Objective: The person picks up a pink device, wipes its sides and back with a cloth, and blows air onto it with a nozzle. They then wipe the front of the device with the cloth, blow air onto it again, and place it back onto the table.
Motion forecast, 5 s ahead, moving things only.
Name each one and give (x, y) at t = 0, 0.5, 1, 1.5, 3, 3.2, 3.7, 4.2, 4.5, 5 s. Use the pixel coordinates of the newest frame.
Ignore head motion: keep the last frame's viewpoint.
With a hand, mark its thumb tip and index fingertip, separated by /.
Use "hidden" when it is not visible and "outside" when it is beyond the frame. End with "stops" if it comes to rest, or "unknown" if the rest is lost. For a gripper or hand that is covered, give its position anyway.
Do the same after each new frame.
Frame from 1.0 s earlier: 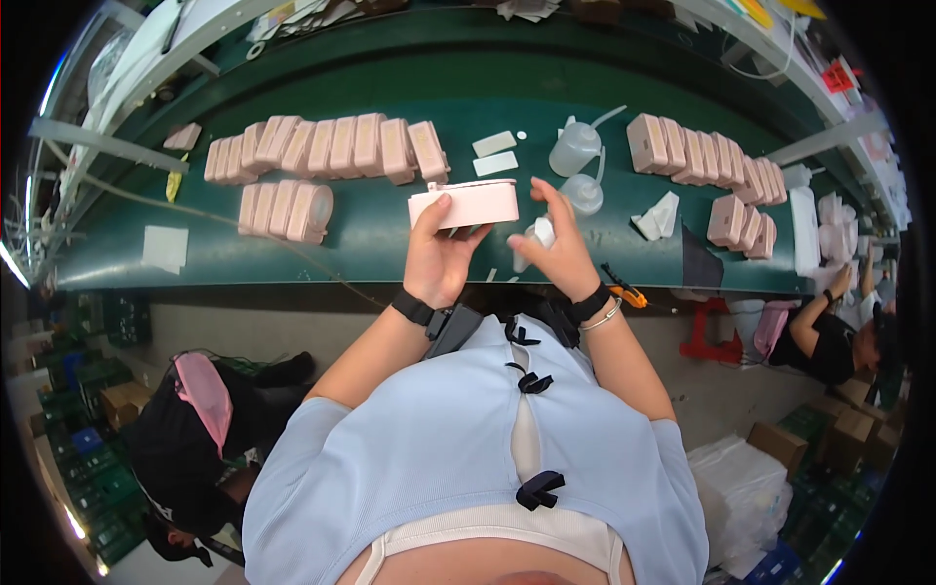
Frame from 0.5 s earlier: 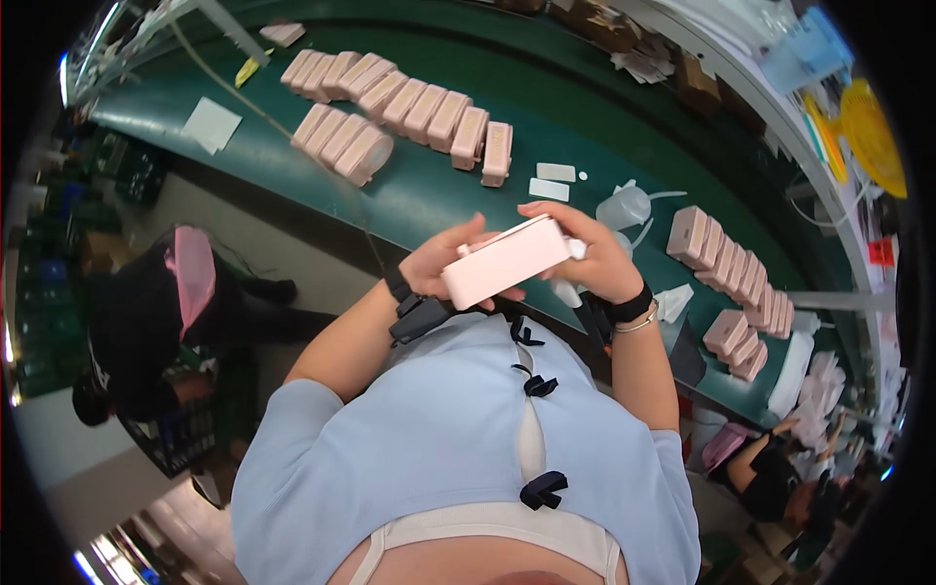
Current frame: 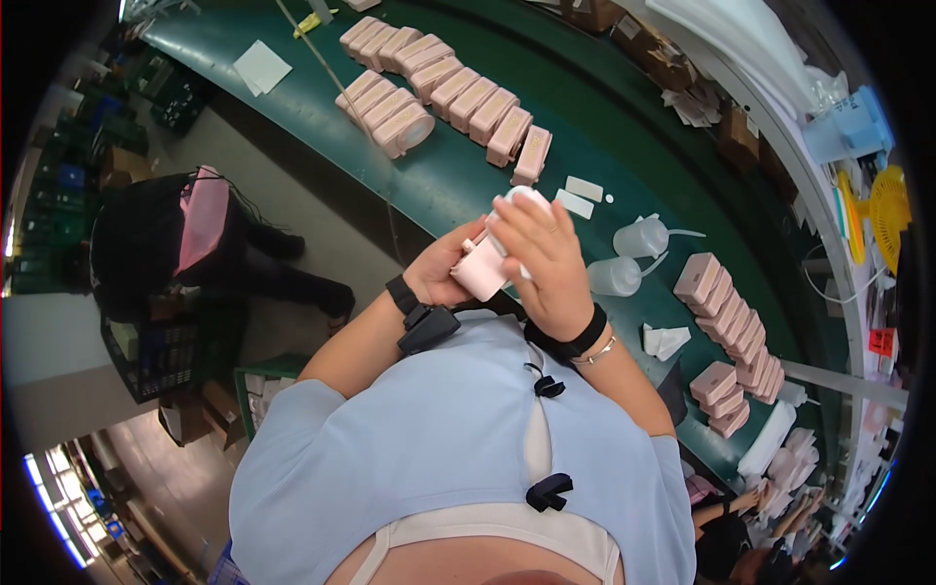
pink record-player-shaped speaker: (491, 256) (529, 252) (541, 245) (481, 237) (405, 239) (417, 232) (435, 223) (473, 270) (463, 276) (447, 262)
white wiping cloth: (524, 205) (557, 203) (568, 190) (469, 199) (509, 267) (529, 213) (471, 283) (518, 272) (520, 265) (520, 209)
left hand: (476, 214)/(508, 222) (501, 222)/(531, 232) (505, 221)/(527, 231) (510, 259)/(484, 217) (387, 253)/(398, 193) (360, 203)/(423, 165) (394, 202)/(448, 188) (465, 245)/(519, 272) (425, 251)/(467, 247) (383, 240)/(474, 226)
right hand: (506, 258)/(496, 223) (586, 207)/(560, 195) (593, 181)/(559, 182) (491, 250)/(476, 208) (516, 269)/(490, 253) (552, 212)/(544, 179) (498, 275)/(472, 261) (518, 219)/(482, 204) (486, 228)/(477, 221) (532, 219)/(523, 187)

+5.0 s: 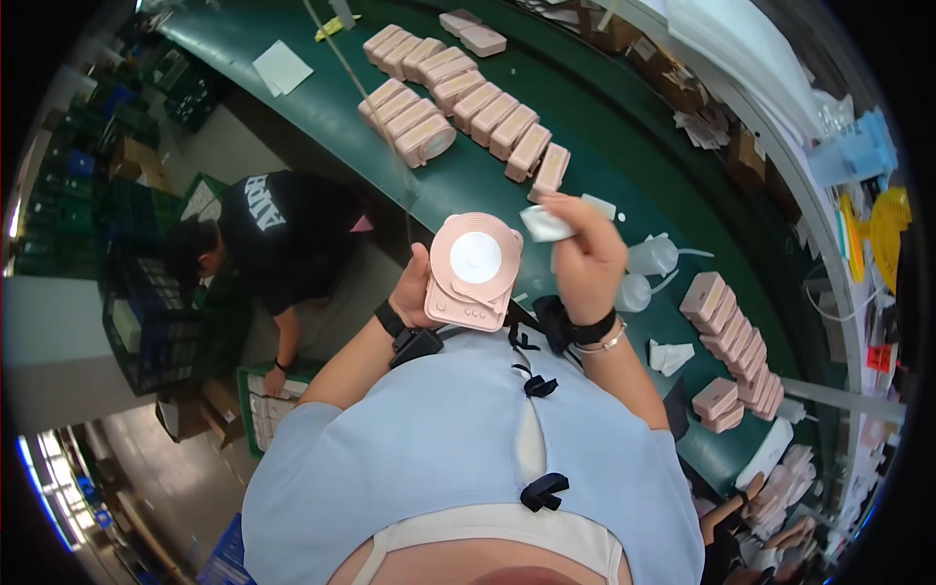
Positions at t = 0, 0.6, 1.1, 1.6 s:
pink record-player-shaped speaker: (472, 271) (499, 239) (504, 256) (451, 255)
white wiping cloth: (546, 224) (598, 376) (569, 399) (653, 396)
orange air blow gun: hidden hidden (598, 402) (704, 374)
left hand: (413, 245)/(498, 238) (477, 229)/(521, 223) (484, 250)/(508, 249) (443, 247)/(453, 240)
right hand: (556, 234)/(550, 203) (612, 354)/(597, 362) (584, 385)/(579, 384) (695, 374)/(695, 365)

